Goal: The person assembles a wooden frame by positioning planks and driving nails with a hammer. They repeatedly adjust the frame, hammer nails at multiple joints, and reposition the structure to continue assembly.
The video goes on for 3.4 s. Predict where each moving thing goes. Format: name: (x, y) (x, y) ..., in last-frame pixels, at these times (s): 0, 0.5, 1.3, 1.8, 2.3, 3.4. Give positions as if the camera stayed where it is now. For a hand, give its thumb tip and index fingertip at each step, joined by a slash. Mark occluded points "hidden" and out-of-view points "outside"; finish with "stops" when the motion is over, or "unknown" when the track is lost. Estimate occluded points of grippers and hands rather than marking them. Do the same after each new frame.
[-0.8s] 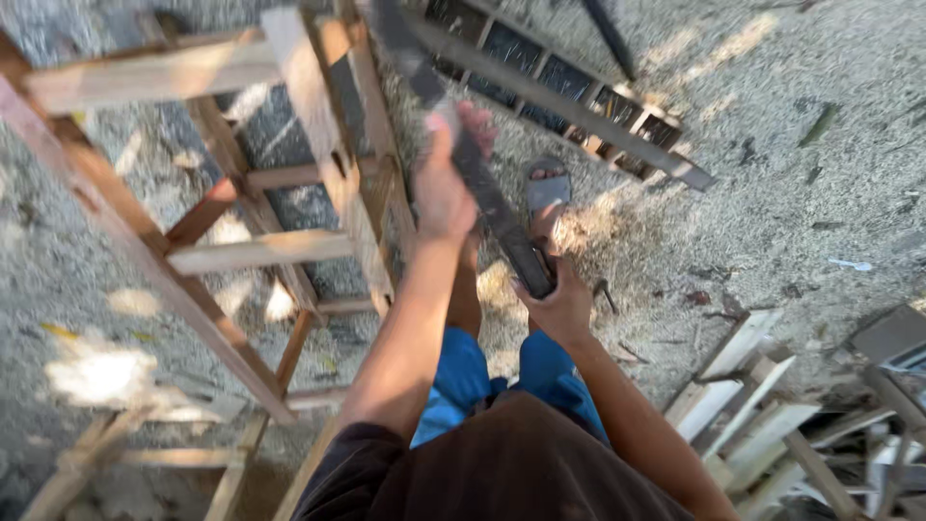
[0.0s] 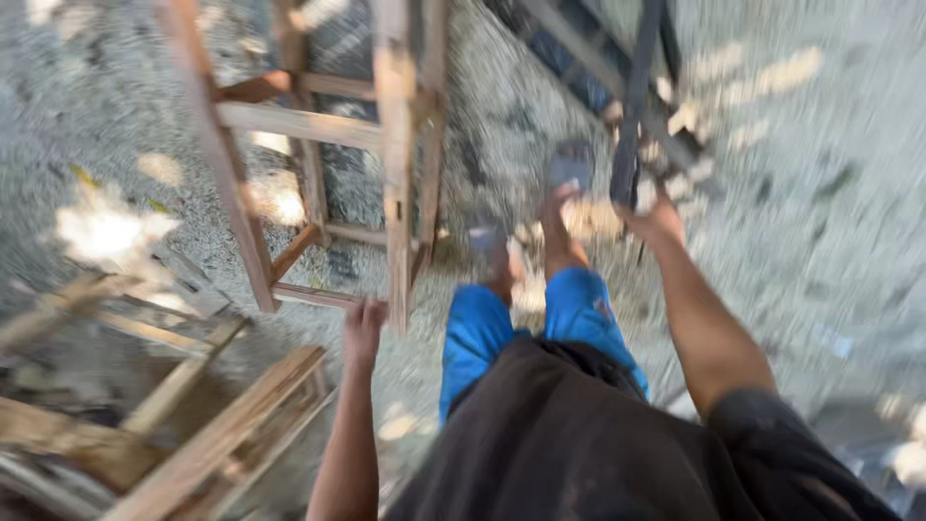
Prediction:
long dark metal bar clamp: (637, 94) (553, 84) hidden hidden hidden hidden
left hand: (379, 293)/(386, 302) (515, 468)/(526, 456) outside/(581, 510) outside outside outside
right hand: (600, 202)/(649, 185) (638, 333)/(660, 328) (427, 448)/(427, 429) outside outside outside

